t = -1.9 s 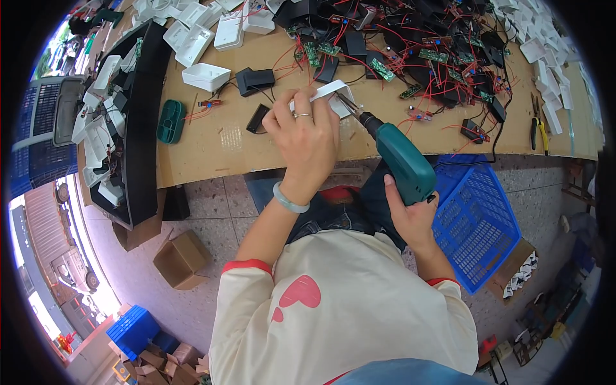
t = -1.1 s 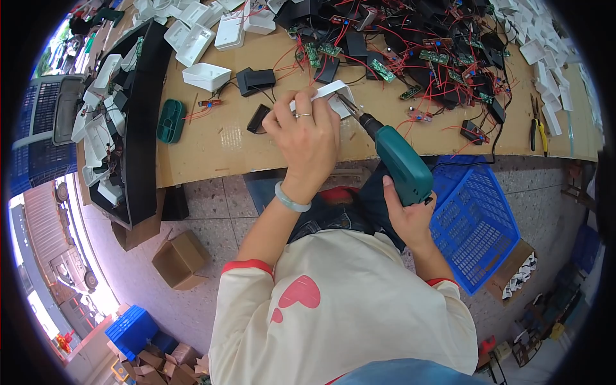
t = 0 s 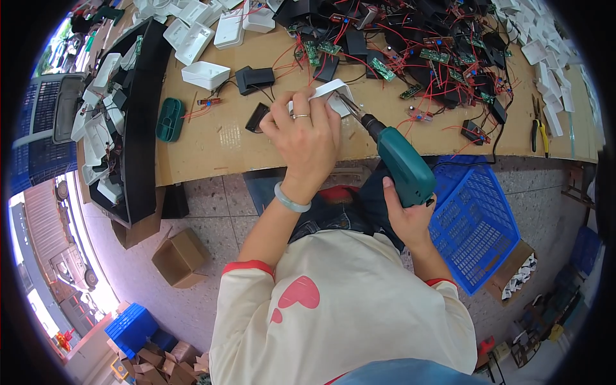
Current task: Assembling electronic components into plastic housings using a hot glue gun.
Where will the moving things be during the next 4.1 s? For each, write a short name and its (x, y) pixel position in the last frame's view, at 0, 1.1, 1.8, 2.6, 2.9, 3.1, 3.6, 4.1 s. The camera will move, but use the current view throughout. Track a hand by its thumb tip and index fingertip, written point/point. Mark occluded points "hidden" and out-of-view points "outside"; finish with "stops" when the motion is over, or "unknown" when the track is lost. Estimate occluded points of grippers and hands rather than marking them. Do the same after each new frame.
green soldering gun: (402, 163) (407, 168) (419, 177) (435, 188) (442, 191) (442, 190) (437, 191) (412, 178)
left hand: (325, 108)/(316, 101) (325, 108)/(320, 104) (327, 111)/(320, 104) (295, 154)/(313, 144) (286, 146)/(305, 134) (295, 146)/(312, 133) (316, 124)/(320, 111) (327, 117)/(324, 114)
right hand: (385, 182)/(396, 166) (388, 184)/(395, 174) (395, 195)/(402, 183) (407, 204)/(414, 194) (413, 204)/(422, 195) (414, 204)/(423, 193) (409, 206)/(418, 194) (391, 196)/(399, 187)

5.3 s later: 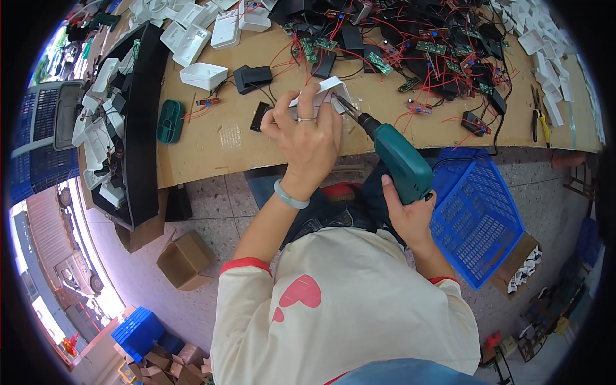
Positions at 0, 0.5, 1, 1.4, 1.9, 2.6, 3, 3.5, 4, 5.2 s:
green soldering gun: (400, 159) (403, 160) (400, 160) (401, 162) (418, 169) (453, 177) (458, 171) (458, 165) (472, 159) (464, 190)
white plastic housing: (324, 96) (324, 97) (324, 97) (324, 97) (325, 97) (320, 88) (61, 125) hidden hidden hidden
white plastic housing: (203, 76) (203, 76) (203, 76) (203, 76) (203, 76) (203, 76) (203, 76) (203, 76) (275, 76) (352, 98)
black battery with wired circuit board: (260, 116) (260, 116) (260, 116) (260, 116) (260, 116) (250, 120) (61, 101) hidden hidden hidden
left hand: (330, 112)/(322, 112) (330, 112)/(322, 111) (329, 113)/(323, 110) (330, 112)/(323, 112) (330, 112)/(324, 109) (313, 95)/(309, 91) (56, 130)/(61, 118) (97, 85)/(87, 83) (281, 114)/(281, 86) (275, 112)/(276, 102)
right hand: (385, 180)/(395, 166) (387, 182)/(395, 168) (387, 182)/(395, 167) (386, 183)/(396, 168) (396, 190)/(402, 177) (421, 194)/(430, 180) (427, 188)/(438, 168) (428, 181)/(437, 163) (439, 175)/(449, 158) (431, 205)/(445, 186)

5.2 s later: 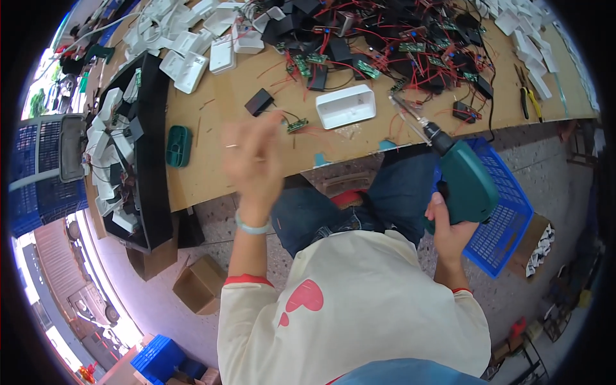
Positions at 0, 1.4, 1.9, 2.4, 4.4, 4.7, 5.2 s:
green soldering gun: (465, 176) (418, 162) (419, 161) (419, 161) (444, 186) (436, 186) (421, 172)
black battery with wired circuit board: (241, 103) (241, 103) (241, 103) (241, 103) (277, 151) (279, 149) (285, 146)
left hand: (277, 127)/(276, 118) (339, 118)/(344, 104) (339, 119)/(344, 106) unknown
right hand: (435, 196)/(446, 175) (402, 183)/(413, 168) (404, 180)/(415, 166) (404, 183)/(413, 169) (419, 201)/(425, 189) (413, 204)/(418, 196) (404, 190)/(414, 179)

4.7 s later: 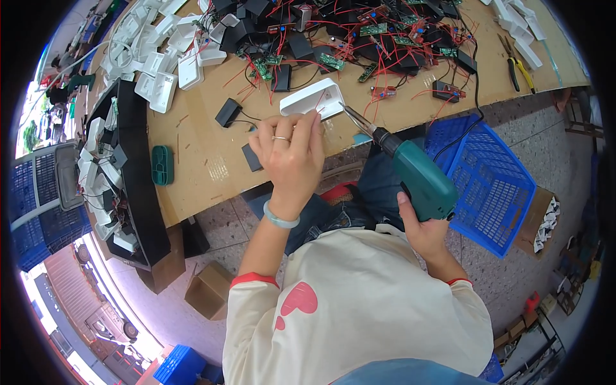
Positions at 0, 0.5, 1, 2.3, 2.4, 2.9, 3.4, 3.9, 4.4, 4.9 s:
green soldering gun: (422, 175) (405, 162) (403, 157) (399, 154) (398, 154) (401, 158) (414, 162) (408, 160) (402, 155) (400, 157)
left hand: (315, 119)/(314, 113) (321, 109)/(317, 108) (322, 108)/(320, 107) (323, 112)/(322, 110) stops
right hand: (398, 197)/(403, 188) (388, 183)/(398, 170) (386, 178)/(396, 167) (385, 179)/(395, 163) (386, 178)/(395, 163) (388, 182)/(397, 167) (394, 182)/(402, 171) (390, 181)/(399, 168) stops

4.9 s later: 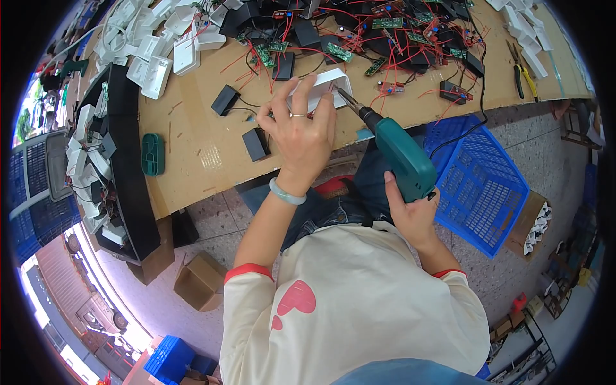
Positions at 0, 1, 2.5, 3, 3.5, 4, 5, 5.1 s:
green soldering gun: (402, 155) (441, 168) (446, 137) (445, 137) (446, 135) (467, 138) (411, 147) (409, 143)
white plastic housing: (321, 91) (322, 91) hidden (107, 205) stops
white plastic housing: (186, 55) (186, 55) (186, 55) (186, 55) (189, 81) (297, 80) (286, 80) (286, 80)
left hand: (327, 105)/(328, 99) (326, 102)/(325, 98) (70, 189)/(69, 196) (202, 78)/(188, 67) (200, 88)/(168, 72) (303, 103)/(292, 67) (201, 105)/(202, 108) (245, 102)/(242, 104)
right hand: (387, 179)/(398, 163) (412, 187)/(421, 170) (417, 162)/(422, 142) (411, 157)/(418, 138) (412, 156)/(418, 139) (430, 156)/(435, 139) (389, 173)/(402, 155) (387, 168)/(400, 150)

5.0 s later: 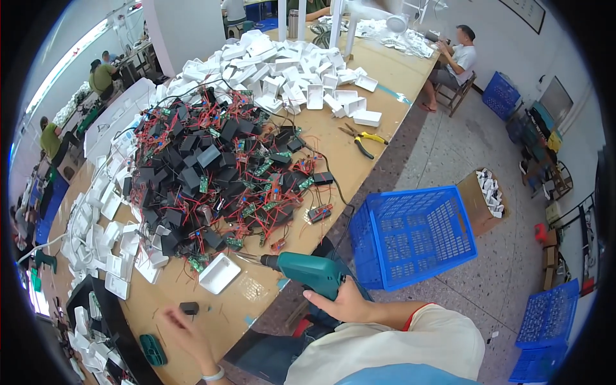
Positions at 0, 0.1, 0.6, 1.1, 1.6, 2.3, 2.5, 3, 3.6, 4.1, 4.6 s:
green soldering gun: (310, 271) (307, 270) (311, 289) (313, 276) (301, 274) (296, 272) (295, 272) (295, 272) (296, 275) (313, 271) (320, 271)
white plastic housing: (218, 273) (218, 273) (226, 280) (226, 270) (229, 267) (230, 267) (229, 267) (229, 267) (230, 265) (229, 266) (227, 270)
black battery with wired circuit board: (189, 308) (190, 310) (195, 322) (195, 314) stops
left hand: (175, 308)/(176, 310) (201, 298)/(200, 300) (220, 291)/(215, 288) (228, 281)/(225, 281) (227, 274)/(224, 278) (229, 275)/(226, 279) (229, 274)/(227, 280) (230, 275)/(227, 279) (231, 274)/(226, 276) (229, 274)/(226, 278) (236, 279)/(230, 276)
right hand: (306, 296)/(309, 280) (304, 294)/(306, 278) (308, 312)/(309, 295) (309, 298)/(309, 285) (299, 294)/(297, 284) (296, 294)/(296, 282) (295, 294)/(295, 281) (297, 293)/(296, 280) (299, 295)/(297, 281) (308, 296)/(305, 286) (315, 296)/(310, 285)

